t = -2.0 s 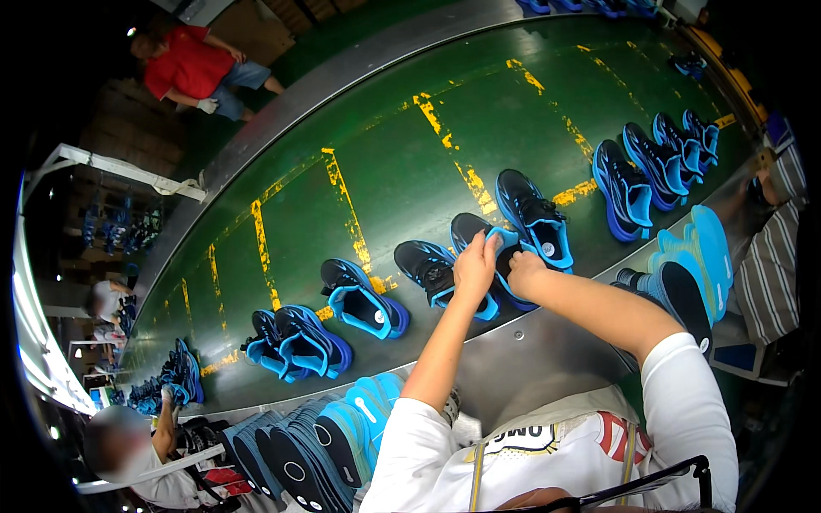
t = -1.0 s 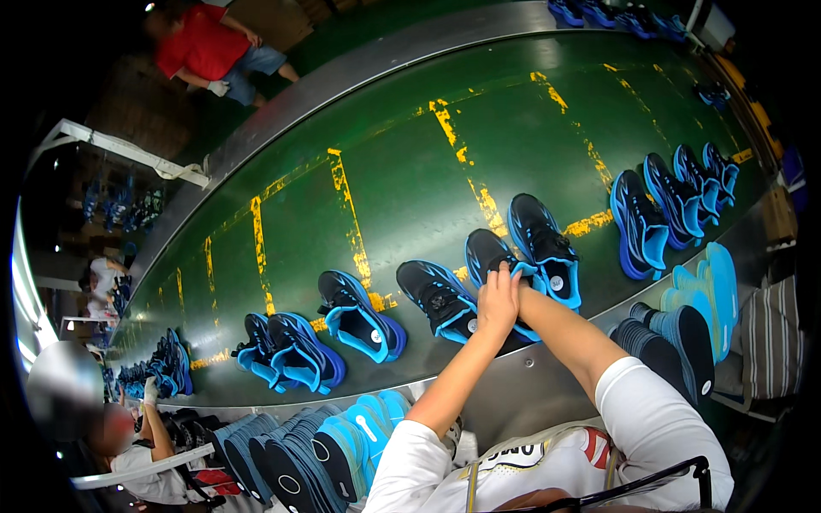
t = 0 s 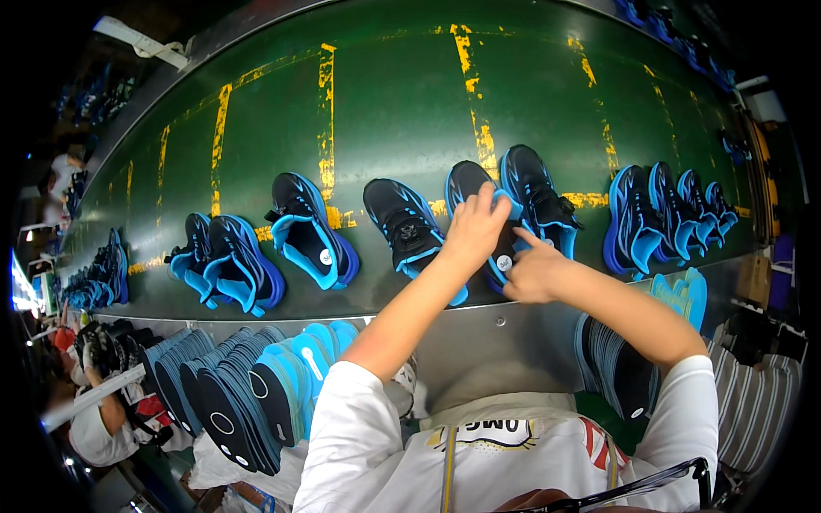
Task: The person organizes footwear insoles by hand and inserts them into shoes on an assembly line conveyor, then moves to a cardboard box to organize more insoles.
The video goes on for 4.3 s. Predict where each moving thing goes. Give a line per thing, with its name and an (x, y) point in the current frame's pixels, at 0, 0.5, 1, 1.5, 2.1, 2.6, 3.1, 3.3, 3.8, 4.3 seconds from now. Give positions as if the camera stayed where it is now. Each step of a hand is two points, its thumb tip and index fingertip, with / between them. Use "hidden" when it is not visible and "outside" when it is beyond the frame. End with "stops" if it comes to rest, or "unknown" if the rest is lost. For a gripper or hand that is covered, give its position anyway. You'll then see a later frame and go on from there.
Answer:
black insole with blue underside: hidden hidden hidden hidden (646, 344) (641, 353) (707, 301) (698, 247) (648, 223) (643, 222)
left hand: (498, 216)/(499, 200) (499, 232)/(500, 220) (478, 226)/(485, 208) (485, 215)/(476, 216) (557, 228)/(569, 212) (555, 190)/(557, 180) (627, 237)/(634, 200) (642, 225)/(647, 199) (645, 185)/(625, 192) (651, 194)/(636, 195)
right hand: (518, 297)/(531, 290) (524, 316)/(528, 310) (496, 295)/(491, 253) (543, 281)/(540, 257) (554, 300)/(552, 266) (634, 397)/(661, 371) (704, 344)/(719, 321) (701, 288)/(707, 278) (660, 251)/(659, 247) (647, 253)/(650, 238)

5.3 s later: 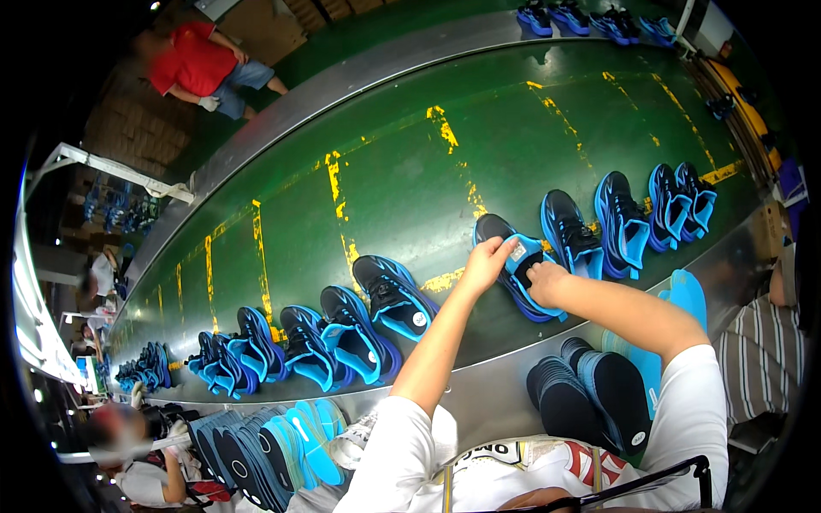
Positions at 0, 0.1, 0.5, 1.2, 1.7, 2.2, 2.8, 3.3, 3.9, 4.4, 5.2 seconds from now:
black and blue sneaker: (571, 235) (571, 235) (571, 235) (571, 235) (571, 235) (571, 235) (572, 252) (567, 247) (571, 246) (570, 248) (571, 255)
black insole with blue underside: (613, 395) (613, 395) (613, 395) (613, 395) (613, 395) (651, 376) (626, 287) (584, 255) (578, 252) (568, 255) (592, 264)
left hand: (516, 241)/(502, 260) (514, 242)/(503, 251) (520, 254)/(510, 241) (515, 278)/(509, 265) (491, 262)/(489, 246) (527, 222)/(518, 237) (575, 225)/(556, 224) (574, 221)/(553, 234) (576, 221)/(555, 239) (572, 224)/(549, 228) (572, 270)/(571, 264)
right hand: (537, 295)/(535, 287) (531, 294)/(531, 286) (537, 311)/(539, 298) (574, 331)/(561, 326) (645, 351)/(648, 322) (644, 414)/(665, 378) (620, 282)/(619, 288) (587, 279)/(591, 264) (577, 265)/(578, 263) (581, 276)/(577, 271) (618, 316)/(608, 309)

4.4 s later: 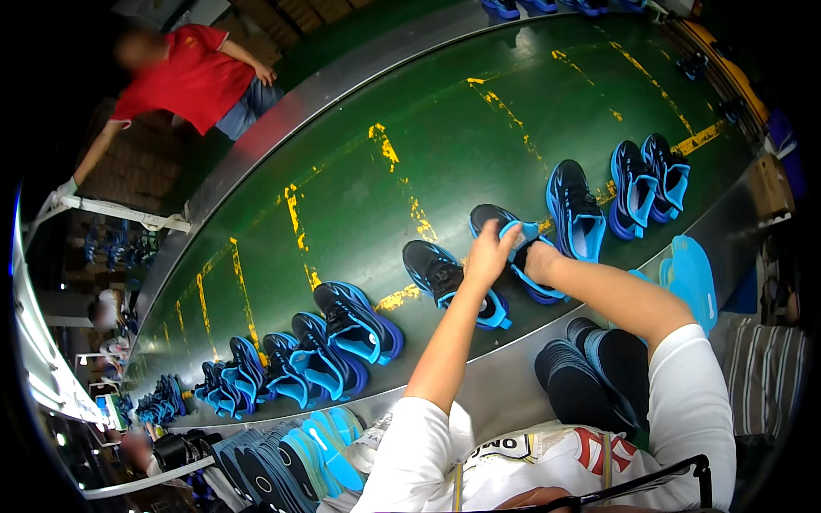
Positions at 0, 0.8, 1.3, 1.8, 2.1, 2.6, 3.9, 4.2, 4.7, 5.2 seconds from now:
black insole with blue underside: (522, 258) (537, 270) stops
black insole with blue underside: (580, 396) (580, 396) (580, 396) (596, 375) (615, 383) (657, 225) (577, 224) (580, 220) (577, 222) (571, 225)
left hand: (516, 228)/(496, 235) (518, 278)/(514, 273) (506, 253)/(504, 248) (500, 251)/(499, 241) (501, 253)/(493, 247) (573, 215)/(555, 211) (565, 186)/(554, 209) (569, 187)/(560, 205) stops
right hand: (541, 277)/(538, 271) (576, 320)/(567, 312) (605, 343)/(600, 311) (608, 428)/(626, 400) (633, 441)/(650, 412) (671, 275)/(676, 256) (590, 233)/(588, 227) (582, 238)/(588, 227) (584, 240)/(583, 239) (583, 249)/(578, 241)

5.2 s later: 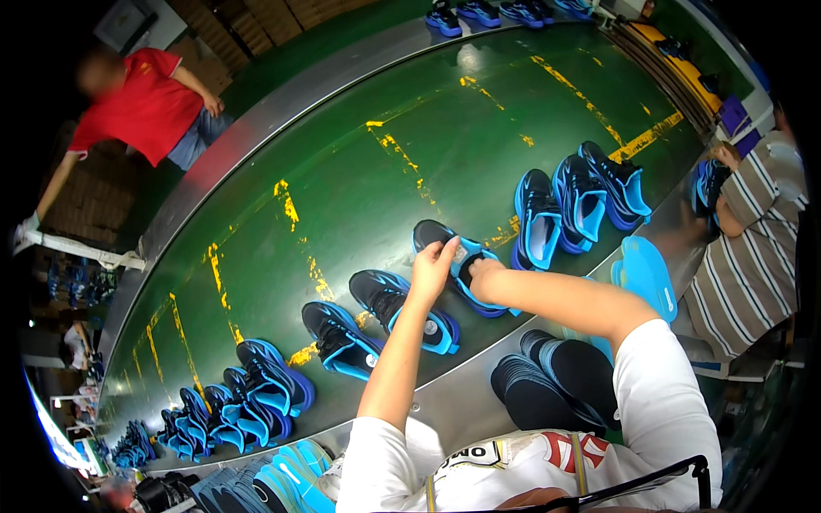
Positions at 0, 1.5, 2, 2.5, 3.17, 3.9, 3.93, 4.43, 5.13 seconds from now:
black and blue sneaker: (536, 219) (536, 219) (536, 219) (536, 219) (536, 219) (527, 226) (523, 229) (514, 236) (513, 236)
black insole with blue underside: (471, 269) (469, 271) (488, 282) stops
black insole with blue underside: (585, 381) (585, 381) (585, 381) (611, 355) (639, 322) (623, 220) (612, 223) (527, 236) (524, 238)
left hand: (456, 241)/(452, 259) (450, 249)/(439, 236) (459, 253)/(446, 243) (452, 257)/(441, 242) (487, 267)/(478, 268) (533, 210)/(516, 197) (530, 211)/(512, 200) (521, 207)/(502, 222) (523, 205)/(505, 226)
right hand: (484, 293)/(482, 283) (478, 297)/(478, 285) (537, 309)/(522, 279) (612, 388)/(629, 345) (646, 359)/(655, 328) (637, 250)/(627, 252) (628, 249)/(620, 254) (534, 250)/(538, 247) (534, 252)/(534, 249)

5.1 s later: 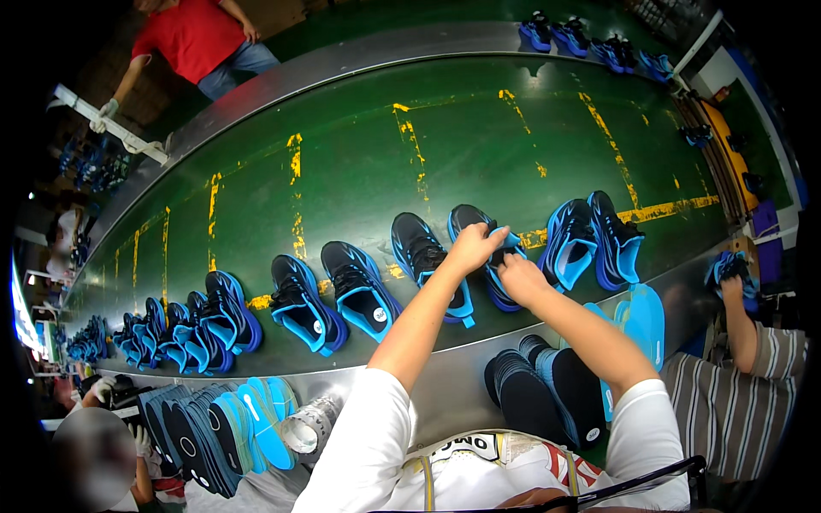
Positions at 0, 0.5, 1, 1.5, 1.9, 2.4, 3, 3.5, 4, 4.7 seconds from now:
black and blue sneaker: (567, 245) (567, 245) (567, 245) (567, 245) (567, 245) (567, 245) (567, 245) (566, 242) (549, 245) (551, 245)
black insole with blue underside: (500, 262) (497, 262) (497, 268) (508, 272) (527, 278) stops
black insole with blue underside: (530, 405) (530, 405) (530, 405) (530, 405) (526, 385) (528, 385) (613, 291) (601, 261) (548, 250) (551, 252)
left hand: (507, 230)/(485, 244) (503, 231)/(482, 247) (496, 235)/(480, 221) (482, 248)/(475, 232) (478, 248)/(476, 241) (483, 246)/(472, 233) (529, 217)/(519, 218) (576, 227)/(574, 209) (559, 218)/(539, 226) (564, 224)/(545, 236)
right hand: (505, 278)/(507, 275) (501, 282)/(501, 275) (505, 301)/(511, 293) (519, 318)/(512, 292) (566, 430)/(582, 409) (574, 440)/(592, 417) (646, 331)/(640, 319) (647, 290)/(647, 292) (570, 268)/(570, 266) (564, 271)/(563, 269)

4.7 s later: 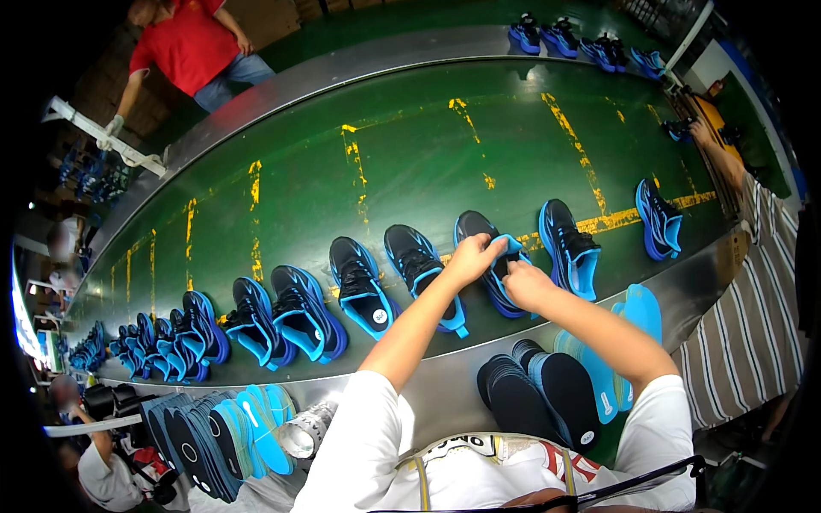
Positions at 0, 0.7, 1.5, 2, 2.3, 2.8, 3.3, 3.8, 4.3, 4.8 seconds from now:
black and blue sneaker: (494, 263) (498, 262) (496, 262) (498, 262) (490, 259) (497, 259) (505, 265) (518, 266) stops
black insole with blue underside: (571, 400) (571, 400) (571, 400) (571, 400) (571, 400) (571, 400) (571, 400) (611, 370) (618, 363) (602, 282)
left hand: (505, 241)/(490, 252) (501, 240)/(491, 250) (499, 255)/(489, 242) (487, 254)/(483, 248) (482, 251)/(479, 245) (491, 244)/(484, 240) (508, 247)/(496, 245) (499, 213)/(498, 203) (579, 245)/(572, 221) (574, 220)/(553, 219)
right hand: (513, 289)/(513, 286) (505, 285)/(506, 282) (529, 312)/(531, 302) (543, 317)/(530, 310) (584, 341)/(580, 327) (660, 462)/(669, 497) (625, 391)/(633, 372) (606, 416)/(625, 379) (620, 396)/(633, 367) (600, 277)/(599, 279)

